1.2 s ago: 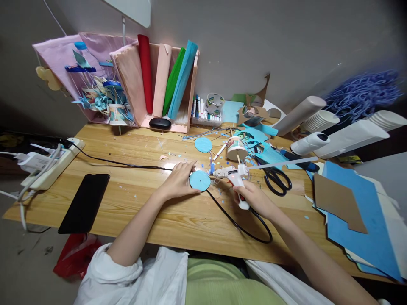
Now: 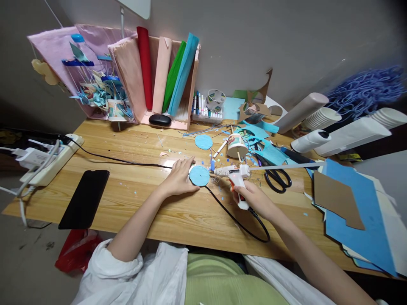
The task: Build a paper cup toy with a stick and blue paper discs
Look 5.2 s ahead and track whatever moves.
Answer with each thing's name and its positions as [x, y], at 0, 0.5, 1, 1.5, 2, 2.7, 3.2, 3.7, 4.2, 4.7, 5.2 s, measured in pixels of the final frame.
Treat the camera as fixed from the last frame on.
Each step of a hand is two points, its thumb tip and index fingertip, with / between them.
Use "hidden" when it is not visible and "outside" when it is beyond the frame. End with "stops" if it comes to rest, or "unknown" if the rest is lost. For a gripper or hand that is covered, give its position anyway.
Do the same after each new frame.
white hot glue gun: [235, 174] [234, 174] [233, 175] [233, 178] [230, 175] [211, 168] [212, 170] [217, 179] [228, 184] [237, 180] [240, 183]
left hand: [199, 189]/[198, 158] [201, 189]/[198, 158] [205, 190]/[195, 158] [199, 191]/[195, 158] [188, 181]/[190, 158] [183, 173]/[188, 162] [183, 172]/[188, 162] [183, 172]/[188, 162] [183, 172]/[188, 163] [201, 178]/[203, 179] [248, 221]/[245, 219]
right hand: [233, 187]/[235, 196] [233, 187]/[237, 197] [232, 188]/[237, 200] [233, 191]/[239, 204] [229, 189]/[232, 200] [211, 178]/[215, 190] [211, 182]/[216, 193] [218, 192]/[222, 202] [227, 196]/[232, 208] [232, 192]/[231, 205] [263, 203]/[255, 187]

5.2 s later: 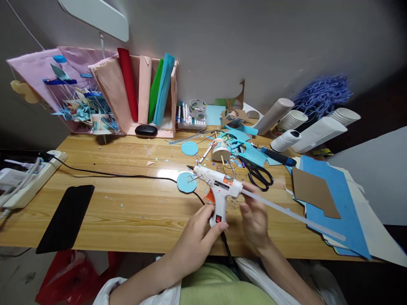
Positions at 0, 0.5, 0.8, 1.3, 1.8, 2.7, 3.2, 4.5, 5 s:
white hot glue gun: [219, 186] [225, 188] [227, 186] [214, 180] [198, 173] [196, 177] [199, 181] [217, 186] [218, 181]
left hand: [226, 222]/[226, 220] [234, 225]/[231, 228] [233, 222]/[234, 218] [177, 176]/[175, 186] [169, 166]/[172, 175] [164, 163]/[168, 172] stops
right hand: [239, 203]/[233, 188] [267, 203]/[267, 202] [226, 208]/[214, 198] [211, 191]/[208, 200] [198, 184]/[199, 194] [197, 189]/[200, 199] [200, 194]/[205, 205] [218, 197]/[224, 208] [219, 192]/[225, 202]

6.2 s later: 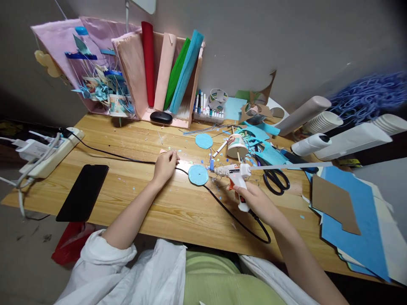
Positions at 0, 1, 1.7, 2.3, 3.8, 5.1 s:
white hot glue gun: [235, 173] [132, 146] [134, 140] [134, 138] stops
blue paper disc with a hole: [198, 175] [198, 175] [198, 175] [198, 175] [221, 175] [215, 178]
left hand: [177, 152]/[179, 161] [125, 176]/[126, 167] [137, 157]/[134, 153] [140, 164]/[132, 158] [210, 165]/[222, 164] [201, 167]/[216, 167]
right hand: [233, 185]/[236, 196] [118, 164]/[127, 154] [168, 169]/[169, 146] [200, 187]/[204, 158] [227, 190]/[240, 154] [225, 203]/[234, 158]

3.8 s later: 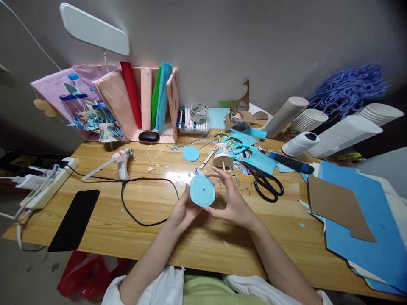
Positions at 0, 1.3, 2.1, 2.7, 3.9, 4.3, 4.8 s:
blue paper disc with a hole: [202, 191] [195, 194] [190, 186] [196, 188] [200, 190] stops
printed paper cup on a wooden stick: [222, 156] [222, 156] [222, 156] [232, 163] [232, 174] [232, 175] [233, 177]
left hand: [188, 181]/[202, 179] [181, 185]/[197, 182] [177, 181]/[190, 177] [185, 183]/[196, 178] [195, 189]/[201, 183] [195, 188]/[203, 184] [198, 190]/[203, 184]
right hand: [206, 207]/[213, 169] [200, 222]/[209, 173] [218, 134]/[219, 134] [247, 147]/[244, 154] [260, 167]/[257, 170] [260, 168]/[257, 170] [257, 165]/[257, 170]

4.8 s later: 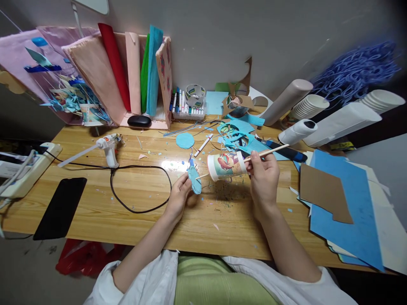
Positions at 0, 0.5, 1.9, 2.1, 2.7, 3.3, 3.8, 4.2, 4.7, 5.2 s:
blue paper disc with a hole: [194, 180] [194, 180] [197, 183] [203, 185] [203, 181] [203, 186] [204, 187] [199, 181] [203, 186] [200, 192]
printed paper cup on a wooden stick: [227, 165] [226, 164] [230, 166] [235, 169] [241, 168] [251, 174] [243, 170] [241, 170] [242, 172] [249, 178]
left hand: [190, 178]/[197, 171] [189, 177]/[195, 172] [198, 191]/[195, 171] [209, 201]/[200, 170] [207, 195]/[202, 168] [199, 182]/[208, 178] [209, 206]/[202, 170] [204, 195]/[197, 169] [209, 204]/[198, 169] [198, 194]/[203, 178]
right hand: [253, 152]/[253, 158] [256, 152]/[251, 156] [256, 156]/[258, 166] [254, 159]/[257, 167] [268, 163]/[268, 171] [290, 174]/[288, 177] [273, 161]/[275, 171] [275, 166]/[275, 175] [272, 165]/[274, 175] [290, 175]/[287, 182]

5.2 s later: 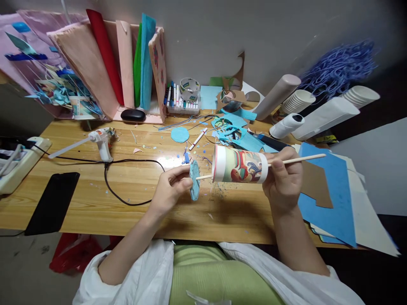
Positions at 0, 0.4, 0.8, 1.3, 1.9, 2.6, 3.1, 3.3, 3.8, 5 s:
blue paper disc with a hole: [194, 180] [195, 177] [190, 180] [192, 174] [199, 177] [204, 180] [203, 180] [203, 180] [199, 173] [205, 152]
printed paper cup on a wooden stick: [240, 166] [235, 164] [233, 170] [232, 163] [231, 172] [232, 176] [231, 179] [231, 181] [223, 171] [207, 170]
left hand: [191, 180]/[197, 168] [201, 200]/[191, 159] [184, 174]/[197, 178] [195, 194]/[191, 160] [203, 193]/[196, 163] [210, 197]/[202, 165] [210, 197]/[202, 165] [210, 198]/[202, 165] [200, 176]/[202, 160] [210, 190]/[204, 156]
right hand: [276, 160]/[273, 167] [267, 158]/[267, 169] [274, 170]/[274, 176] [269, 160]/[266, 168] [245, 173]/[247, 160] [243, 180]/[246, 156] [240, 186]/[243, 162] [240, 187]/[243, 164] [228, 176]/[232, 160] [210, 182]/[206, 188]

